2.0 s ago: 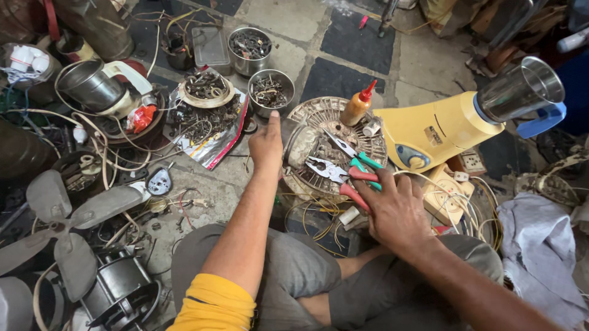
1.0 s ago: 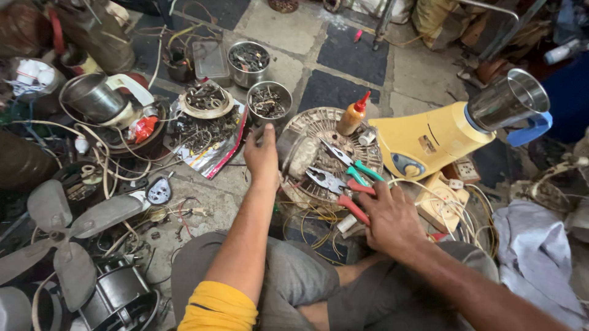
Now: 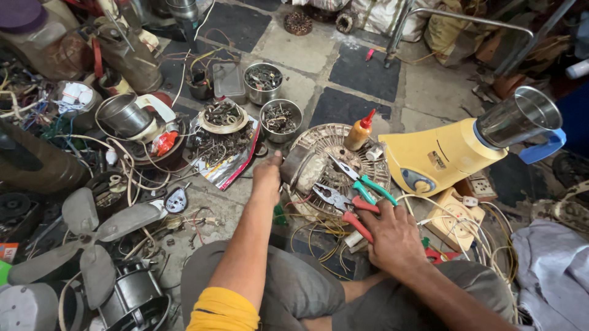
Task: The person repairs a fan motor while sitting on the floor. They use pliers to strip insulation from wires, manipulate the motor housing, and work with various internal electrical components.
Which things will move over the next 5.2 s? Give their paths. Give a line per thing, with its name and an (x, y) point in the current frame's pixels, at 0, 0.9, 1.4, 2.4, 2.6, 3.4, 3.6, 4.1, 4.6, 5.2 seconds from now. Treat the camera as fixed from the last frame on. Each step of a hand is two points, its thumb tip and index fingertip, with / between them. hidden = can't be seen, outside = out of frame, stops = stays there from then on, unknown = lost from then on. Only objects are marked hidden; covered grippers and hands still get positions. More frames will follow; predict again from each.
red-handled pliers: (346, 204) (345, 205) (345, 204) (362, 175) (360, 172) (357, 173) (356, 172) (356, 169) (357, 171) (359, 209)
left hand: (278, 151)/(285, 157) (277, 154)/(284, 154) (273, 143)/(271, 151) (311, 155)/(292, 149) (310, 153)/(292, 149) (307, 153)/(289, 146) (306, 152)/(289, 146) stops
right hand: (372, 240)/(359, 206) (370, 239)/(358, 208) (370, 239)/(358, 206) (391, 201)/(376, 176) (390, 198)/(374, 173) (388, 204)/(380, 180) (390, 205)/(380, 181) (386, 195)/(381, 175) (390, 200)/(384, 186) (391, 237)/(377, 210)

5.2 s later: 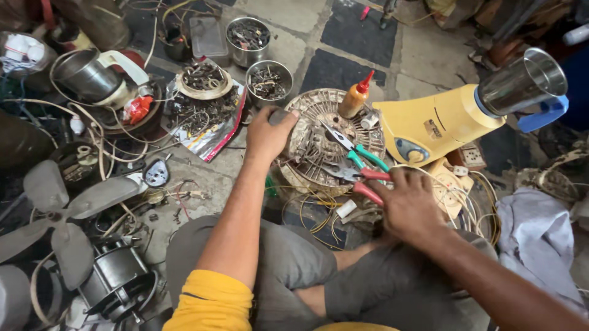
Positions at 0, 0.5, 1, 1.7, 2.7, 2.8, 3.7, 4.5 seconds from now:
red-handled pliers: (355, 177) (337, 176) (334, 179) (335, 175) (347, 146) (345, 149) (347, 146) (341, 155)
right hand: (386, 205)/(373, 177) (363, 204)/(353, 180) (362, 212)/(349, 179) (363, 208)/(357, 184) (372, 178)/(368, 154) (372, 181)/(365, 157) (374, 174)/(368, 159) (374, 181)/(361, 152)

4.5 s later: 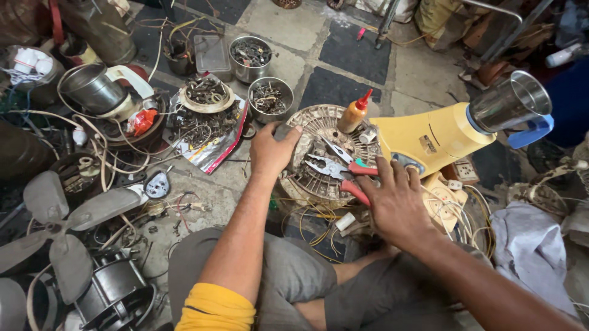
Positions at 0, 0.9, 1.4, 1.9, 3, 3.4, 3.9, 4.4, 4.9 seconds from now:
red-handled pliers: (341, 173) (337, 178) (336, 181) (338, 181) (340, 193) (341, 193) (335, 122) (320, 116) (317, 115)
left hand: (299, 129)/(283, 124) (298, 128)/(283, 124) (298, 129)/(281, 124) (292, 124)/(267, 117) (264, 130)/(272, 137) (268, 131)/(272, 136) (270, 139)/(278, 139) (273, 139)/(277, 140) (269, 137)/(270, 160)
right hand: (375, 199)/(362, 170) (366, 214)/(355, 181) (360, 216)/(349, 182) (360, 212)/(360, 192) (366, 230)/(358, 199) (367, 231)/(360, 196) (317, 151)/(334, 138) (303, 144)/(321, 142) (305, 143)/(321, 131)

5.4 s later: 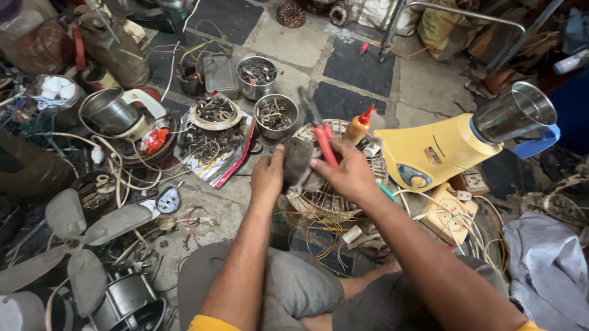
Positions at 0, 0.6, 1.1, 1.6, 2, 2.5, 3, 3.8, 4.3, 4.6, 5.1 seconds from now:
grey metal fan motor: (302, 164) (299, 153) (304, 159) (335, 151) (322, 154) (320, 152) (327, 154) (311, 152) stops
red-handled pliers: (320, 131) (360, 165) (351, 157) (380, 172) (380, 172) (380, 172) (380, 172) (380, 172) (380, 172) (380, 172) (366, 163)
left hand: (277, 147)/(279, 162) (271, 145)/(292, 138) (281, 150)/(310, 146) (308, 172)/(292, 122) (343, 179)/(306, 127) (324, 166)/(303, 125) (328, 171)/(313, 129) (294, 151)/(309, 136) (294, 149)/(305, 134) (297, 150)/(308, 136) (331, 169)/(294, 133)
right hand: (312, 164)/(322, 139) (363, 187)/(366, 165) (330, 165)/(335, 149) (343, 138)/(353, 145) (325, 138)/(329, 127) (350, 180)/(347, 169) (366, 174)/(346, 186) (367, 150)/(343, 181) (346, 172)/(353, 166) (346, 166)/(345, 174) (367, 181)/(374, 175)

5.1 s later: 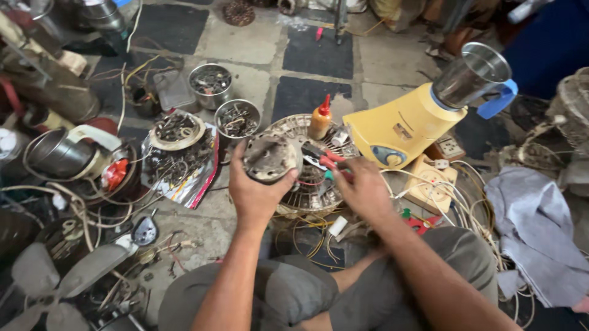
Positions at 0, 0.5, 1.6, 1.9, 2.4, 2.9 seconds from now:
grey metal fan motor: (271, 157) (263, 160) (280, 177) (282, 176) (293, 171) (291, 167)
small whitish motor component: (340, 137) (340, 137) (356, 136) (365, 165) (395, 176) (388, 171)
left hand: (292, 172)/(247, 143) (277, 180)/(250, 139) (278, 203)/(279, 156) (284, 203)/(265, 152) (295, 177)/(264, 159) (302, 171)/(273, 150)
right hand: (335, 175)/(342, 167) (338, 184)/(345, 165) (346, 151)/(356, 125) (363, 182)/(361, 150) (399, 175)/(391, 155) (389, 181)/(387, 156)

